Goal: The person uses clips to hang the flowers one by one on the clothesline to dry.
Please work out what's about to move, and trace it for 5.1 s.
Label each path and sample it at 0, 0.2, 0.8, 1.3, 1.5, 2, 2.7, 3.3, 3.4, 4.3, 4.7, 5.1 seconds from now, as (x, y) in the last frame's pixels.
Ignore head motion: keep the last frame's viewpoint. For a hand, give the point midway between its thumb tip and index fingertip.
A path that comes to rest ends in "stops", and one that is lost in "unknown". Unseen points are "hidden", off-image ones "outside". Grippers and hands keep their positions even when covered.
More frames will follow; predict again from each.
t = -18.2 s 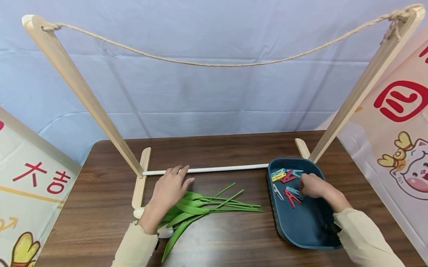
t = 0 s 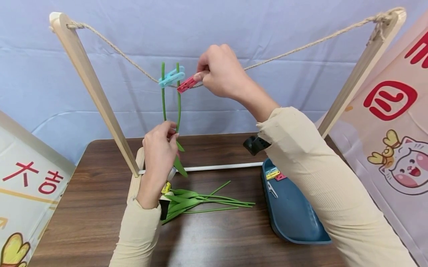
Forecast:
white clothespin: (272, 190) (272, 190) (272, 190) (272, 190) (272, 190) (272, 190) (272, 190) (272, 190) (272, 190) (273, 170) (256, 170) (237, 175)
bluish white tulip: (179, 126) (180, 129) (180, 130) (180, 128) (181, 127) (188, 118) stops
left hand: (182, 130) (184, 132) (183, 130) (183, 128) (183, 128) (186, 134) (191, 145) (193, 153) (193, 154) (199, 163) (218, 166) (233, 171)
right hand: (201, 78) (202, 80) (205, 78) (236, 100) (246, 113) (266, 134) (281, 162) (282, 187) (282, 189) (285, 169) (268, 167) (248, 171)

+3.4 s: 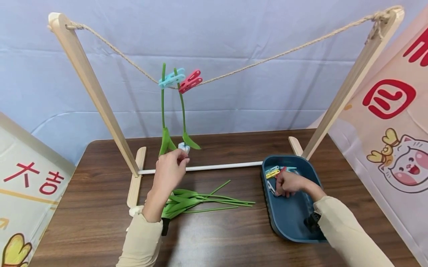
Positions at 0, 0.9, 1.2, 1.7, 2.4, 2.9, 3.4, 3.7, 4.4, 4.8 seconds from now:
white clothespin: (272, 189) (274, 172) (257, 172) (237, 177) (231, 167) (252, 166) (260, 165) (265, 161) (269, 159) (266, 156)
orange-yellow tulip: (199, 197) (199, 197) (199, 197) (199, 197) (199, 197) (199, 197) (200, 196) (200, 194) (201, 162) (205, 148)
left hand: (193, 158) (199, 168) (219, 170) (233, 175) (227, 171) (215, 196) (212, 198) (210, 194) (207, 163) (213, 147)
right hand: (285, 193) (287, 172) (269, 170) (249, 175) (243, 170) (263, 168) (272, 167) (279, 165) (284, 160) (280, 156)

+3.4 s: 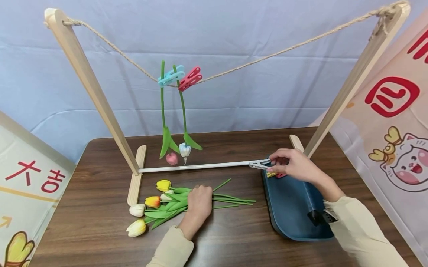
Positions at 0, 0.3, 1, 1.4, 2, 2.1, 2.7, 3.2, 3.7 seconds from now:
white clothespin: (260, 165) (266, 161) (271, 159) (268, 156) (251, 132) (248, 130) (227, 100) (218, 69) (212, 74)
orange-yellow tulip: (200, 195) (200, 194) (202, 162) (205, 148) (202, 132) (202, 132) (200, 130) stops
left hand: (212, 196) (210, 192) (207, 162) (213, 146) (208, 132) (207, 132) (205, 133) stops
right hand: (273, 165) (279, 163) (284, 159) (281, 155) (264, 132) (261, 130) (243, 100) (234, 65) (226, 69)

